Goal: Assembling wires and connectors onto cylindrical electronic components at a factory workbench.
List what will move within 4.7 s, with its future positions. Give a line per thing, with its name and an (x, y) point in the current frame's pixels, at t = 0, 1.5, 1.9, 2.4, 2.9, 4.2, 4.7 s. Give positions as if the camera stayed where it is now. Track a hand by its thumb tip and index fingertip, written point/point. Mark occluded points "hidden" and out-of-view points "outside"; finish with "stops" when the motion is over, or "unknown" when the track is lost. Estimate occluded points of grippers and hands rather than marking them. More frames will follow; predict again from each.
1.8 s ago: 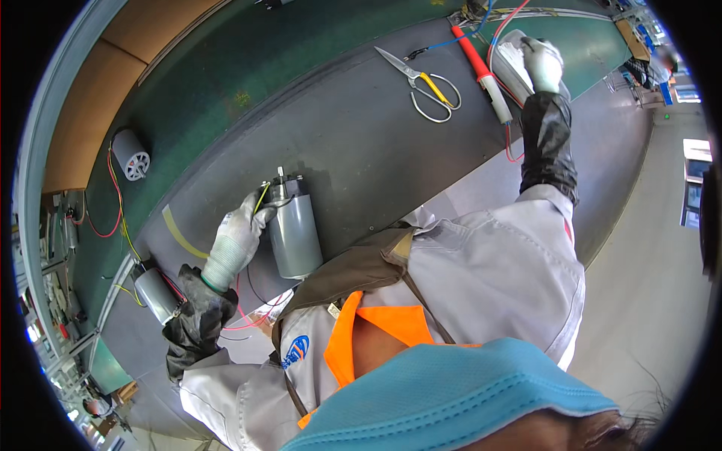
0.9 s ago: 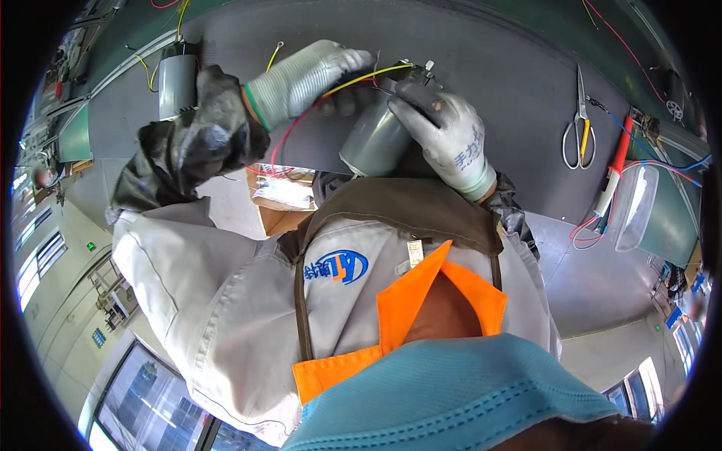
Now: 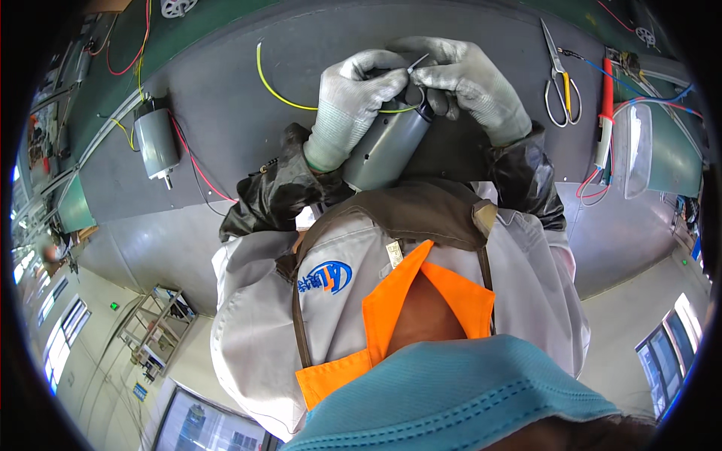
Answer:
grey cylindrical motor with wires: (389, 144) (408, 142) (389, 151) (405, 149) (398, 153) (368, 85) outside
scissors with yellow handle: (560, 77) (560, 77) (560, 77) (566, 80) (527, 167) (532, 109) (532, 109)
white zip tie: (416, 63) (432, 64) (413, 101) (435, 46) (428, 50) hidden hidden
left hand: (401, 75)/(405, 67) (408, 100)/(402, 94) (377, 110)/(392, 92) (399, 99)/(404, 71) (408, 47)/(431, 30) (377, 141)/(355, 72) (246, 48)/(254, 35)
right hand: (420, 76)/(399, 55) (470, 43)/(458, 43) (429, 77)/(420, 83) (555, 96)/(569, 84) (528, 189)/(548, 161) (383, 81)/(401, 90) (572, 98)/(576, 86)

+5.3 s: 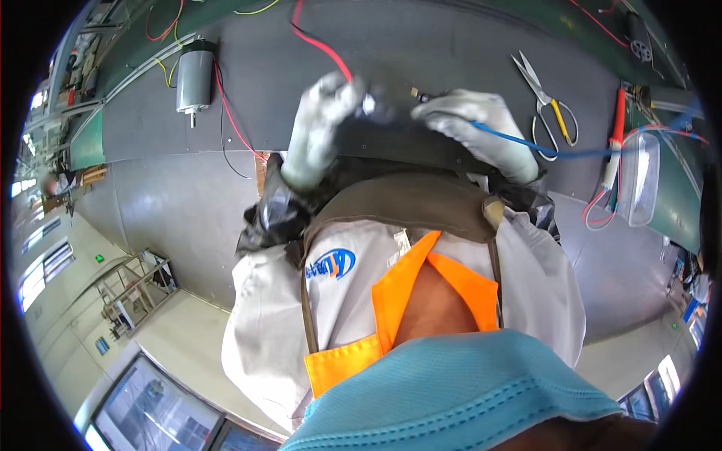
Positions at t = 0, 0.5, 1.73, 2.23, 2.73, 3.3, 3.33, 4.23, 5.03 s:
grey cylindrical motor with wires: outside outside outside outside outside outside outside (384, 81) (366, 85)
red and white test probe: (616, 138) (616, 138) outside (489, 11) (596, 109) stops
blue test cable with clip: (479, 126) (484, 103) (453, 75) (444, 74) (457, 93) (544, 87) (548, 88) (627, 97) (627, 97)
left hand: (364, 106)/(368, 96) (404, 15)/(425, 26) (380, 41)/(404, 39) (367, 42)/(392, 39) (398, 44)/(403, 36) outside outside (360, 80)/(367, 89) (351, 40)/(345, 55)
right hand: (436, 121)/(422, 114) (447, 66)/(455, 25) outside (514, 28)/(512, 17) (440, 102)/(424, 75) outside outside (422, 131)/(417, 75) (290, 233)/(287, 218)

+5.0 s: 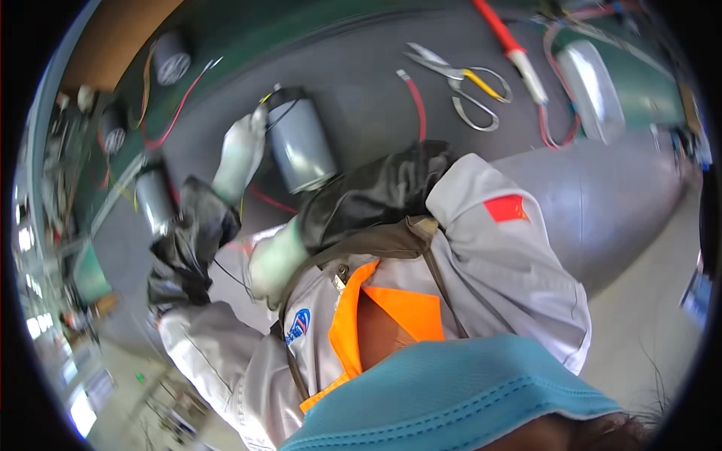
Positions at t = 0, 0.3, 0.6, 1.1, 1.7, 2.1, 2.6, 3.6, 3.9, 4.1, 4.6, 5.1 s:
grey cylindrical motor with wires: (299, 141) (303, 151) (305, 153) (311, 152) (297, 148) (293, 150) (296, 150) (317, 152) (313, 149) (316, 148) (312, 154) (339, 170)
scissors with yellow handle: (460, 79) (460, 79) (460, 79) (460, 79) (460, 79) (460, 79) (460, 79) (460, 79) (460, 79) (460, 79) (460, 79) (424, 61)
white zip tie: hidden hidden hidden hidden (344, 129) (300, 133) (309, 108) (327, 97) (349, 84) (345, 80) (336, 99) (331, 94)
left hand: (264, 111)/(268, 124) (277, 115)/(276, 108) (275, 125)/(274, 118) (282, 119)/(280, 116) (267, 125)/(267, 145) (275, 139)/(289, 133) (291, 109)/(297, 111) (314, 113)/(308, 97) (309, 116)/(303, 103) (314, 112)/(313, 107) (328, 121)/(322, 119) (365, 154)/(365, 135)
right hand: (283, 297)/(276, 285) (553, 78)/(543, 73) (570, 61)/(573, 57) (591, 63)/(593, 58) (360, 85)/(344, 84) (339, 150)/(310, 142) (314, 91)/(302, 84) (331, 82)/(329, 79) (359, 58)/(360, 62) (352, 52)/(356, 61) (329, 78)/(327, 87) (346, 23)/(348, 23)

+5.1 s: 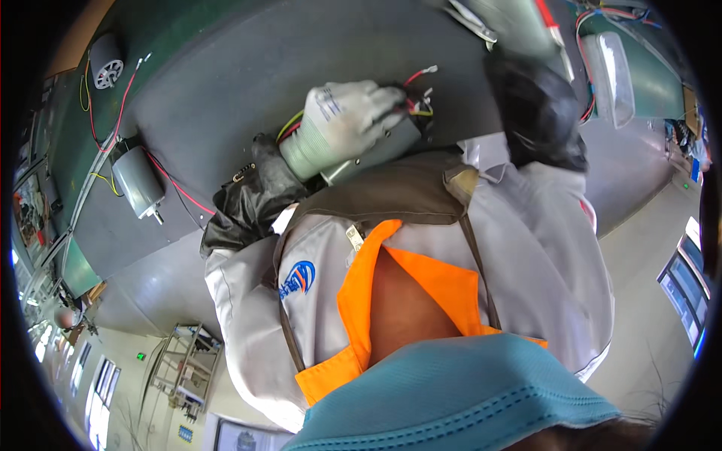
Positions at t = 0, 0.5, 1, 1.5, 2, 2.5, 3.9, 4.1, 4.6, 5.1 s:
grey cylindrical motor with wires: (378, 144) (341, 114) outside stops
scissors with yellow handle: (474, 23) (490, 40) (490, 40) (490, 40) (490, 40) (490, 40) (490, 40) (490, 40) (490, 40) hidden
red and white test probe: (553, 28) (553, 28) (553, 28) (553, 28) (553, 28) (553, 28) outside outside (544, 25) (544, 25)
blue test cable with clip: hidden (582, 3) (582, 3) (431, 88) (458, 84) (453, 84) (420, 53) (416, 38) (543, 48) outside
white zip tie: (352, 45) (342, 38) (334, 33) (334, 33) hidden hidden hidden hidden hidden hidden
left hand: (392, 117)/(393, 96) (333, 158)/(297, 102) (219, 77)/(224, 52) (322, 193)/(326, 188) (310, 44)/(340, 28) (329, 30)/(366, 19) (318, 56)/(342, 37) (310, 44)/(337, 27) outside/(265, 13) (263, 33)/(260, 22)
right hand: outside (361, 86)/(367, 96) (517, 16)/(515, 9) (401, 102)/(391, 98) (405, 68)/(388, 9) (406, 67)/(396, 7) outside (543, 21)/outside (469, 32)/(442, 14) outside

